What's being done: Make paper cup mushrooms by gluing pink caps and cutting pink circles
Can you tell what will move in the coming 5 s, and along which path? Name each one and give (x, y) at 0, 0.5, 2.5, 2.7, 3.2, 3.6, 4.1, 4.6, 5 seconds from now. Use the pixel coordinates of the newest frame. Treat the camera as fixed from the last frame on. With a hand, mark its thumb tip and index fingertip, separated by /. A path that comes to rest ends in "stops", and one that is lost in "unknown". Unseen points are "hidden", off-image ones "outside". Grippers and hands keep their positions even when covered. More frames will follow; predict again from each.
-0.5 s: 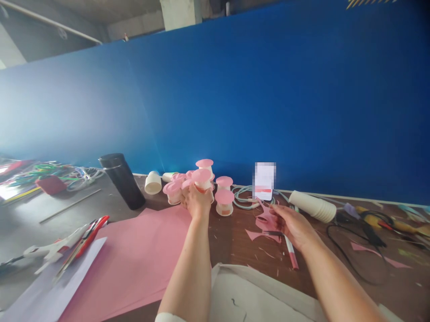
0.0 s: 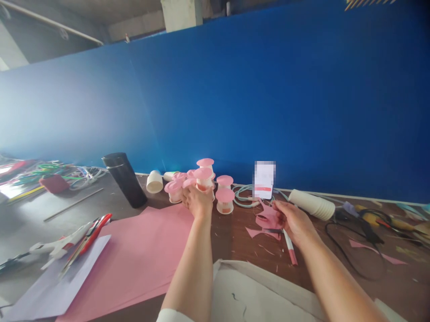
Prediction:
pink paper scraps: (269, 217) (272, 218) (267, 205) (265, 198) (265, 197) (266, 196) (265, 197) (272, 203) (268, 198)
left hand: (211, 186)/(194, 184) (253, 195)/(255, 189) (255, 202)/(257, 201) (254, 199)/(256, 199) (253, 199)/(255, 198) (254, 201)/(256, 199) (255, 199)/(256, 199) (260, 206)/(264, 204) (256, 206)/(259, 205)
right hand: (275, 201)/(275, 201) (296, 201)/(296, 201) (297, 202)/(291, 201) (292, 198)/(285, 199) (265, 216)/(271, 213) (273, 217)/(272, 219) (282, 202)/(279, 200) (276, 201)/(275, 197) (263, 208)/(261, 201)

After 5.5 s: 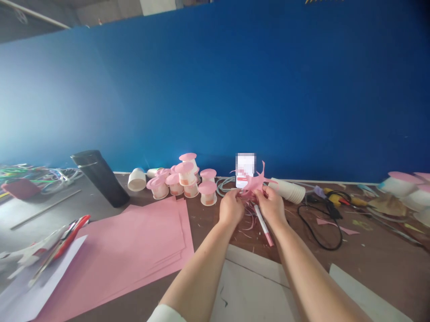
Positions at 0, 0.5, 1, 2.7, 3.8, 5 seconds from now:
pink paper scraps: (253, 186) (249, 194) (252, 192) hidden hidden hidden
left hand: (238, 197)/(242, 190) (249, 191)/(250, 188) (254, 204)/(254, 203) (240, 201)/(242, 203) (240, 202)/(243, 204) (245, 203)/(248, 206)
right hand: (255, 189)/(253, 191) (246, 197)/(243, 195) (251, 191)/(253, 184) (252, 227)/(256, 231) unknown

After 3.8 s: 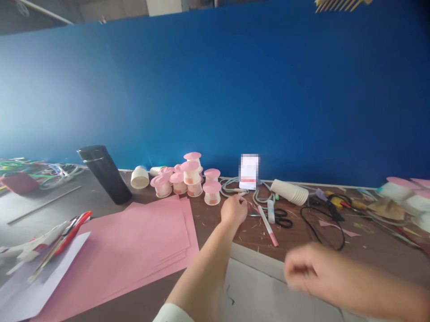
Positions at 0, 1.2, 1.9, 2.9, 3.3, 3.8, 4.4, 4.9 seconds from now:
stack of white paper cups: (290, 192) (290, 192) (298, 187) (259, 189) (259, 191) (268, 191) (297, 184) (294, 185)
left hand: (245, 202)/(248, 204) (250, 203)/(253, 206) (252, 201)/(255, 203) (258, 198)/(259, 199) (257, 201)/(259, 202) (250, 198)/(250, 197) stops

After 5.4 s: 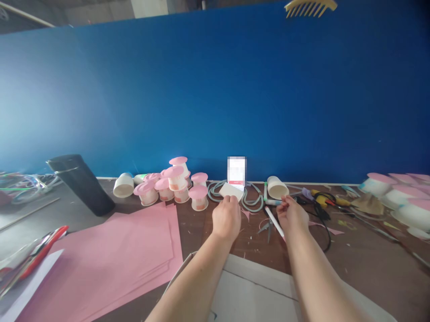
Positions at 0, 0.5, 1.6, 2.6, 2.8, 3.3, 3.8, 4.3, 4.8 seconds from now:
single white paper cup: (232, 192) (238, 200) (238, 207) (236, 208) (235, 209) (230, 215) (228, 224) (234, 219) (236, 221)
white and pink pen: (275, 224) (262, 196) hidden (277, 225) stops
left hand: (235, 204)/(235, 206) (233, 213)/(237, 214) (227, 214)/(228, 213) (194, 213)/(195, 211) (186, 219)/(187, 219) (198, 238)/(195, 246) (183, 261)/(181, 276) (169, 231)/(163, 221) (163, 236)/(161, 234)
right hand: (283, 197)/(287, 195) (262, 197)/(260, 193) (249, 211)/(242, 199) (234, 214)/(239, 201) (232, 216)/(237, 203) (227, 224)/(232, 210) (224, 236)/(232, 218) (229, 229)/(239, 212) (230, 230)/(239, 213)

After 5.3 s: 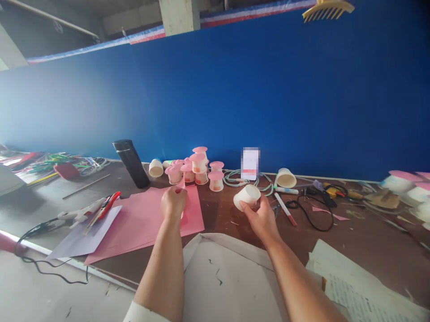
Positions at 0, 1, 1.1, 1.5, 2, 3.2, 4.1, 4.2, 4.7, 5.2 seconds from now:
paper cup mushroom with pink cap: (198, 163) (198, 163) (198, 163) (198, 163) (216, 164) (206, 158) (200, 161) stops
single white paper cup: (247, 198) (298, 189) (303, 189) (315, 194) (325, 216) stops
pink paper sheet: (149, 217) (219, 202) (230, 204) (244, 217) stops
left hand: (183, 192)/(184, 193) (258, 206)/(259, 208) (271, 213)/(270, 211) (282, 210)/(279, 208) (211, 164)/(203, 158) (204, 169)/(206, 169) (201, 174)/(201, 173) (200, 174)/(200, 174) (201, 174)/(200, 174) (201, 168)/(204, 169)
right hand: (243, 201)/(251, 192) (287, 189)/(301, 186) (292, 191)/(308, 188) (301, 193)/(331, 183) (281, 194)/(288, 185) (273, 197)/(273, 194) (268, 197)/(266, 196) (268, 197)/(266, 196) (269, 197)/(266, 196) (281, 201)/(281, 196)

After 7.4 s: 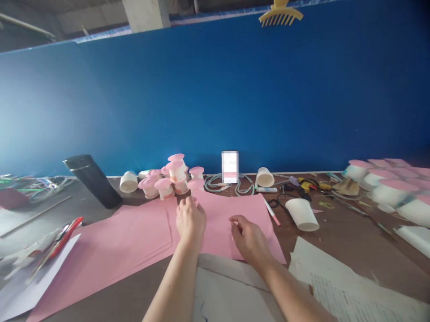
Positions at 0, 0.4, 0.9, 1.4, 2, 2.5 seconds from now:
pink paper sheet: (227, 225) (227, 225) (234, 228) stops
left hand: (197, 205)/(196, 201) (187, 215)/(189, 212) (193, 214)/(193, 209) (227, 230)/(228, 226) (228, 231)/(227, 226) (227, 233)/(227, 231)
right hand: (234, 223)/(229, 219) (228, 231)/(223, 230) (229, 229)/(224, 229) (281, 213)/(278, 213) (272, 211)/(274, 210) (275, 196)/(272, 195)

